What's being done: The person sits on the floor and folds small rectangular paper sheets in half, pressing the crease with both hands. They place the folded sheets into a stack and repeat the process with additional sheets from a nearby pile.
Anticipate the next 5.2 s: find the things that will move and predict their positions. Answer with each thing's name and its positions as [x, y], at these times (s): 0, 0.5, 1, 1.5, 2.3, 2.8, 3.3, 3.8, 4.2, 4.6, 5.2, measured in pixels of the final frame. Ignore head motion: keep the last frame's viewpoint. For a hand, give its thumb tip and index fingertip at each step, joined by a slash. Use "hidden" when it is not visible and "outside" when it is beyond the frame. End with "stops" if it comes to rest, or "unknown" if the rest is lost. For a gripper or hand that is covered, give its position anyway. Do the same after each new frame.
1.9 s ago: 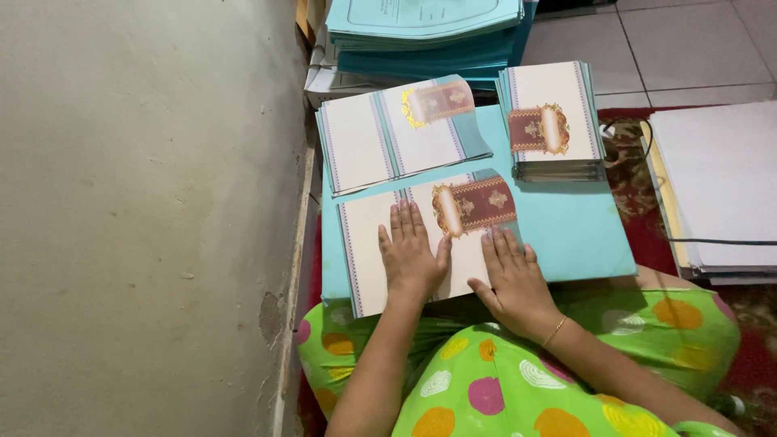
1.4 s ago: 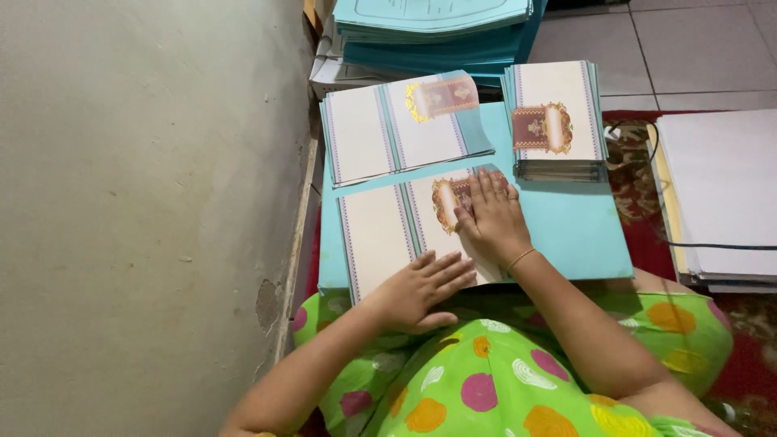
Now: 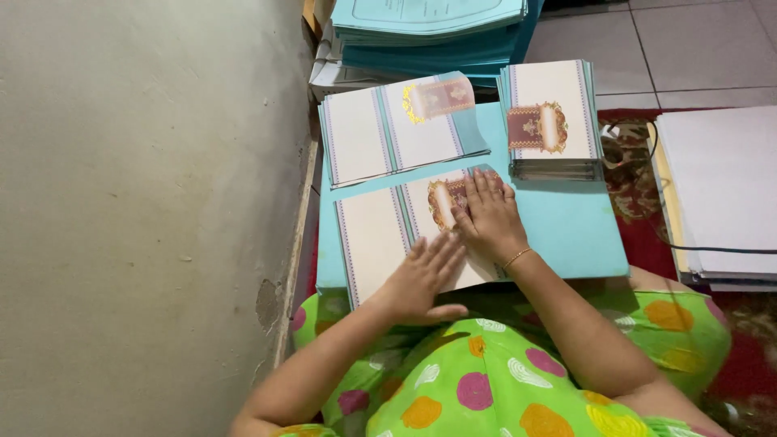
cream and teal invitation card with maroon ornament: [425, 237] [424, 236] [424, 238] [468, 213] [452, 225] stops
left hand: [468, 318]/[466, 252] [480, 320]/[472, 256] [415, 315]/[392, 243] [504, 282]/[459, 213] [448, 208]/[423, 181] [442, 210]/[418, 183] [460, 235]/[435, 205] [473, 262]/[450, 229] [466, 242]/[442, 207] [442, 200]/[417, 175] [455, 214]/[425, 188]
right hand: [452, 210]/[464, 177] [453, 209]/[464, 177] [454, 207]/[464, 177] [487, 192]/[479, 164] [452, 209]/[448, 184] [454, 206]/[447, 182] [455, 205]/[448, 181] [456, 201]/[448, 180] [458, 199]/[448, 180] stops

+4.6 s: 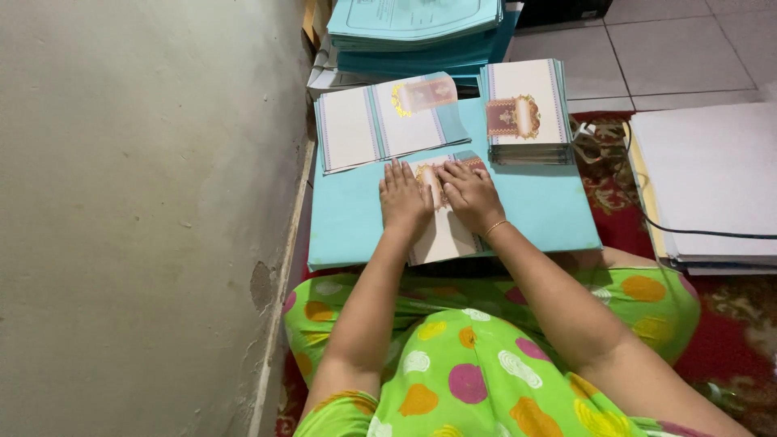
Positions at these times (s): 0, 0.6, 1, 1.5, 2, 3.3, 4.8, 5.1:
left hand: [429, 187]/[405, 165] [440, 199]/[413, 176] [460, 258]/[466, 223] [419, 234]/[389, 210] [454, 261]/[421, 214] [469, 227]/[431, 190] [481, 258]/[431, 212] [459, 196]/[422, 167]
right hand: [446, 185]/[435, 169] [447, 185]/[436, 170] [494, 163]/[469, 149] [462, 214]/[460, 184] [456, 216]/[443, 177] [449, 218]/[439, 200] [448, 219]/[434, 201] [447, 221]/[443, 206]

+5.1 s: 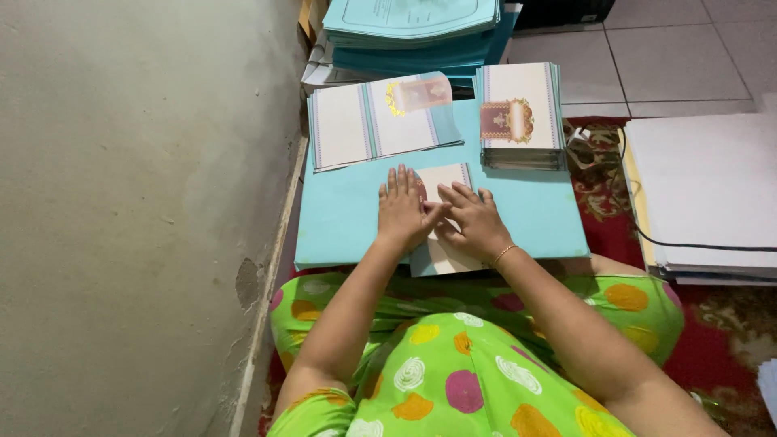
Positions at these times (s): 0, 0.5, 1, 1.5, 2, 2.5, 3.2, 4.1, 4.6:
left hand: [448, 203]/[412, 172] [453, 210]/[411, 179] [437, 195]/[412, 173] [434, 193]/[411, 173] [433, 194]/[411, 173] [435, 196]/[410, 173] [435, 195]/[411, 173] [438, 193]/[401, 180] [446, 220]/[427, 188]
right hand: [436, 227]/[432, 212] [437, 226]/[429, 210] [457, 269]/[471, 233] [455, 239]/[467, 209] [447, 210]/[464, 181] [440, 193]/[458, 166] [445, 214]/[456, 186] [458, 271]/[459, 241] [450, 212]/[455, 190]

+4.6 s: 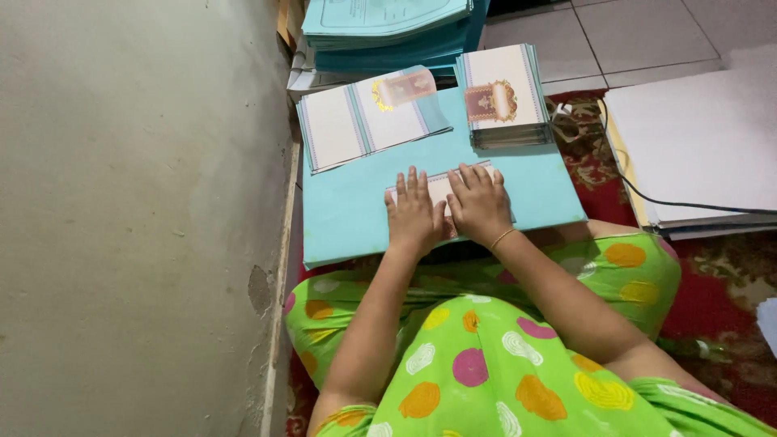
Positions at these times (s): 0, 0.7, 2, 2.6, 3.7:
cream and teal invitation card with maroon ornament: [448, 204] [450, 206] [443, 207] [444, 207] [441, 218]
left hand: [445, 204]/[422, 175] [437, 204]/[403, 185] [419, 205]/[397, 180] [423, 205]/[407, 180] [407, 266]/[418, 246]
right hand: [447, 196]/[449, 175] [459, 198]/[478, 171] [467, 193]/[469, 167] [458, 196]/[458, 170] [499, 252]/[488, 237]

